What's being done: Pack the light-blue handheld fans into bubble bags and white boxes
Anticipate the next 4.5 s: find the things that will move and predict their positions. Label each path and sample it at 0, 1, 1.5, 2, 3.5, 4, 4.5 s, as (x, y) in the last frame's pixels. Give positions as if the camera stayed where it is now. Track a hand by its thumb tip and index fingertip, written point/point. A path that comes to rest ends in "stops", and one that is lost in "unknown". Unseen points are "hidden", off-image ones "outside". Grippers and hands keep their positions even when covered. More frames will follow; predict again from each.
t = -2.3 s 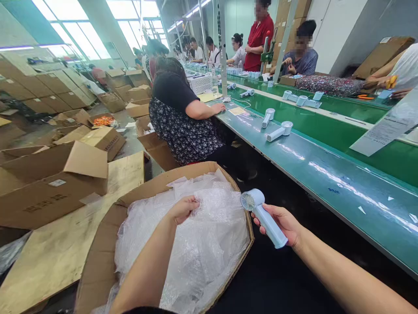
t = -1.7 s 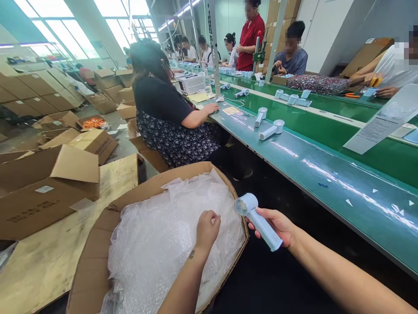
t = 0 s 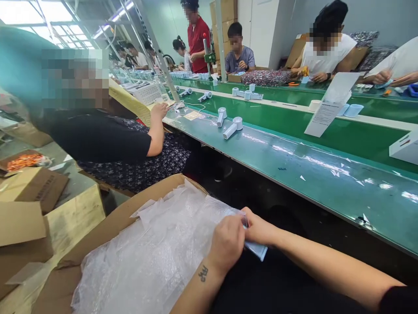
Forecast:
light-blue handheld fan: (251, 242) hidden hidden (412, 130) hidden hidden hidden
clear bubble bag: (225, 218) hidden hidden (411, 127) hidden hidden hidden
white product box: hidden outside outside hidden (312, 88) (345, 115) (345, 115)
right hand: (236, 236)/(239, 220) outside outside/(411, 165) (394, 144)/(373, 148) (293, 113)/(306, 103) (240, 122)/(248, 117) (233, 128)/(232, 128)

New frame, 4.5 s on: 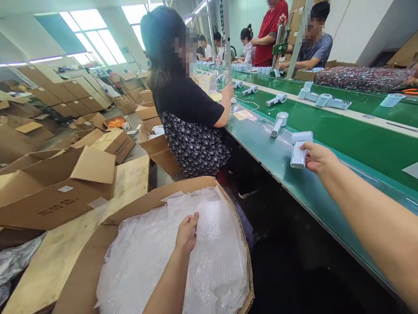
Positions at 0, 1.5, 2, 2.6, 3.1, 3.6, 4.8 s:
light-blue handheld fan: (300, 148) outside outside outside outside outside outside
clear bubble bag: (209, 220) (213, 284) (240, 263) (246, 265) (244, 313) (235, 313) outside
left hand: (199, 212)/(197, 219) (207, 302)/(210, 301) outside outside outside outside outside/(302, 264)
right hand: (302, 146)/(299, 143) outside/(233, 308) outside/(260, 307) outside/(277, 301) outside outside/(266, 307) unknown

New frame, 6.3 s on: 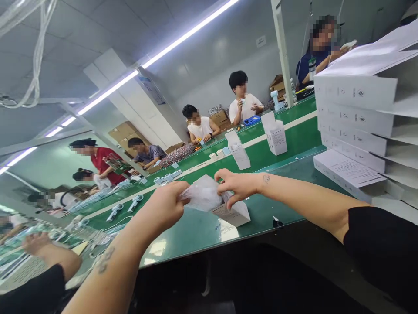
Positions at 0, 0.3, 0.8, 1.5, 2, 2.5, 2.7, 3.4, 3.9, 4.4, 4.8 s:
light-blue handheld fan: (202, 195) (217, 200) hidden hidden hidden hidden hidden hidden hidden hidden hidden
light-blue handheld fan: (151, 218) (151, 218) (151, 218) (146, 220) (187, 266) outside outside outside outside outside outside
clear bubble bag: (201, 194) (216, 198) (216, 181) (205, 158) hidden hidden hidden hidden hidden hidden hidden
white product box: (232, 209) (230, 212) (210, 187) (203, 166) (192, 229) stops
left hand: (185, 199)/(186, 203) (209, 204)/(213, 195) (192, 201)/(194, 200) (150, 224)/(150, 226) (187, 295)/(192, 290) outside outside outside outside outside outside
right hand: (230, 212)/(223, 200) (225, 214)/(217, 196) (219, 192)/(220, 174) (206, 168)/(208, 153) (168, 268)/(174, 272) outside outside outside outside outside outside

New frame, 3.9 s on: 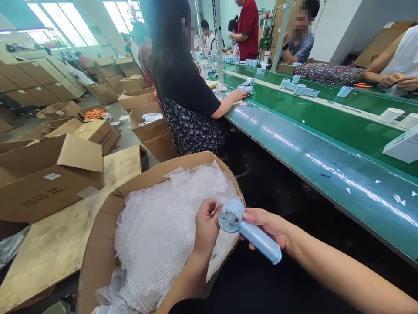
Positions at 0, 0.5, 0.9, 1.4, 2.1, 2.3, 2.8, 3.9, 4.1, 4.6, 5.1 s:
light-blue handheld fan: (248, 229) (250, 229) (254, 226) (257, 235) (263, 236) (256, 224) (258, 231) (344, 200) outside hidden hidden
clear bubble bag: (219, 205) (225, 208) (227, 206) (229, 212) (231, 211) (229, 212) (229, 204) (303, 202) (375, 217) hidden hidden
left hand: (222, 206)/(218, 206) (222, 206)/(218, 199) (226, 210)/(227, 213) (227, 229)/(231, 231) (247, 238)/(255, 234) (243, 237)/(250, 236) (239, 233)/(239, 225) (286, 183)/(282, 185) (348, 213)/(333, 169) unknown
right hand: (245, 210)/(238, 213) (243, 216)/(245, 214) (245, 218)/(241, 212) (245, 222)/(247, 216) (251, 226)/(257, 224) (256, 219)/(258, 222) (250, 221)/(251, 218) (330, 183)/(325, 205) outside/(400, 220) unknown

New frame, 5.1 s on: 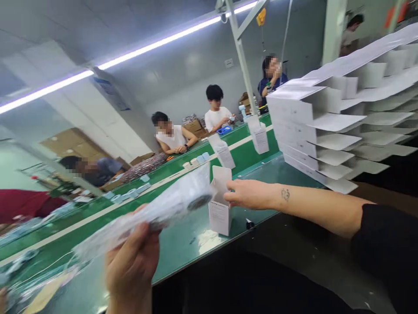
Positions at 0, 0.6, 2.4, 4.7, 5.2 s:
white product box: (221, 204) (209, 224) (201, 162) stops
right hand: (235, 203)/(231, 200) (210, 224)/(201, 212) outside unknown

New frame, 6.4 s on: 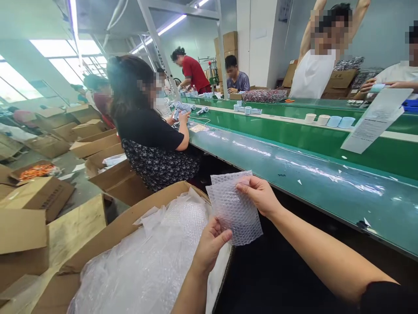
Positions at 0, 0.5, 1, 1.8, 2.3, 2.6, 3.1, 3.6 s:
bunch of clear bubble bags: (234, 208) (256, 256) (239, 242) (213, 220) (243, 234) (249, 230) (229, 214) (249, 213)
left hand: (233, 231)/(232, 218) (206, 225)/(213, 221) (187, 217)/(184, 216) (210, 221)/(206, 219) (195, 221)/(189, 217) (185, 230)/(191, 223) (212, 242)/(220, 240) (195, 219)/(196, 221)
right hand: (237, 187)/(236, 187) (250, 176)/(235, 204) unknown

